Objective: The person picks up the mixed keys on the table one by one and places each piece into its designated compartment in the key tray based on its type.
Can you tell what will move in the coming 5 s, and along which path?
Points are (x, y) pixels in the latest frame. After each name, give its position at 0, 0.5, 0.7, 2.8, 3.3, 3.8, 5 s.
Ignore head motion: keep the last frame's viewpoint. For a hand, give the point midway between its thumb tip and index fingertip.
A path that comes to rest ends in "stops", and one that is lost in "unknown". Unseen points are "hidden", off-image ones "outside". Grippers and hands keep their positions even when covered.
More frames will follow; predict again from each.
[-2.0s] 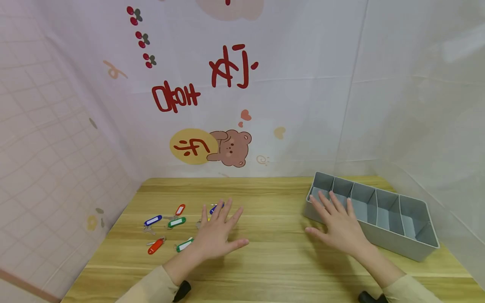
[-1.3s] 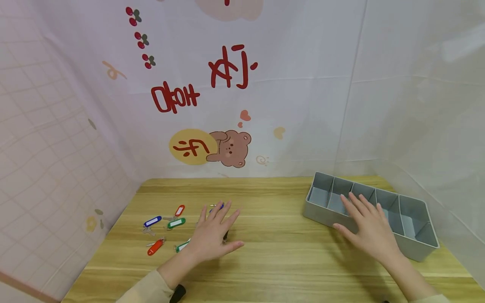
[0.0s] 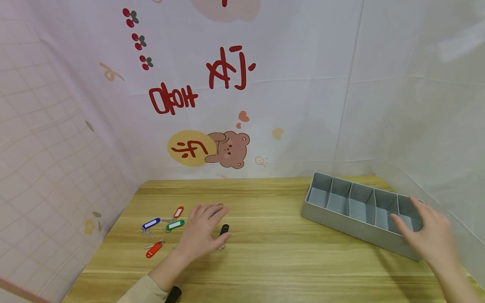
gray five-compartment tray: (368, 215) (368, 215) (368, 215) hidden hidden hidden (320, 213)
left hand: (230, 223) (222, 219) (219, 219) (192, 215) (185, 216) (177, 216) (157, 214)
right hand: (406, 206) (421, 210) (428, 211) unknown

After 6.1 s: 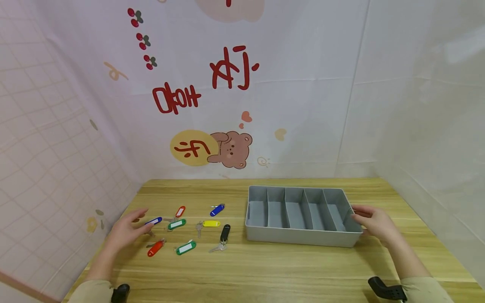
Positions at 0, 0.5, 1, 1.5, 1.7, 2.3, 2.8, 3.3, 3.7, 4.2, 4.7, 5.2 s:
gray five-compartment tray: (302, 216) (295, 218) (291, 218) stops
left hand: (149, 218) (143, 223) (143, 226) (144, 228) (144, 227) (145, 229) (145, 229) (145, 230) (145, 231) (146, 227) (150, 221) (154, 217)
right hand: (354, 213) (346, 213) (341, 213) stops

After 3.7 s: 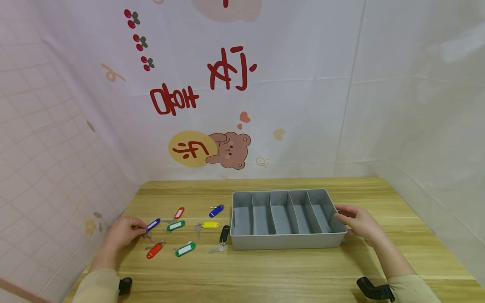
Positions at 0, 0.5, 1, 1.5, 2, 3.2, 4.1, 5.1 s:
key with blue tag: (152, 226) (151, 225) (152, 225) (156, 225) (163, 222) (188, 213) (214, 205) (254, 208)
left hand: (144, 232) (145, 228) (149, 223) (153, 218) (161, 214) (185, 206) (213, 199) (254, 198)

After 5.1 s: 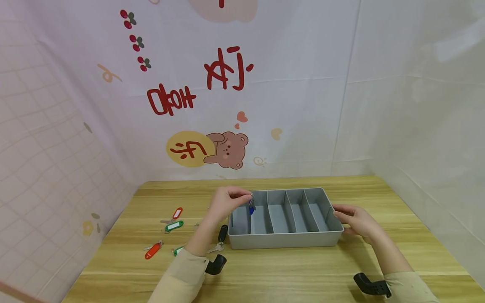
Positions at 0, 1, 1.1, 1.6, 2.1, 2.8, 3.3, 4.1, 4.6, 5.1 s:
key with blue tag: (252, 207) (292, 210) (296, 209) (311, 208) (319, 205) (316, 201) (316, 215) stops
left hand: (251, 197) (294, 198) (298, 199) (313, 197) (320, 194) (317, 193) stops

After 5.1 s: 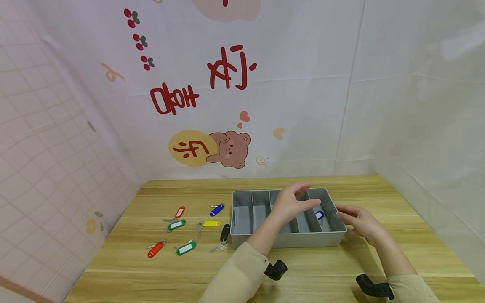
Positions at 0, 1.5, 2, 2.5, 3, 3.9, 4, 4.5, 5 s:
left hand: (319, 193) (278, 191) (261, 191) (239, 194) (227, 195) (220, 198) (220, 198) (224, 203) (223, 206)

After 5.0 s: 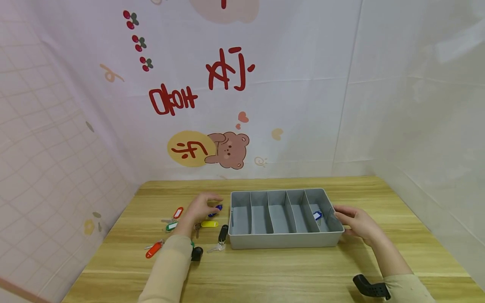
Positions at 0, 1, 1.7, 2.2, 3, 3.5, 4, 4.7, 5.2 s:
key with blue tag: (215, 210) (215, 210) (214, 213) (212, 214) (213, 208) (214, 205) (217, 199) (221, 194) (228, 192)
left hand: (221, 206) (221, 207) (222, 209) (221, 208) (219, 201) (217, 197) (217, 192) (222, 186) (229, 184)

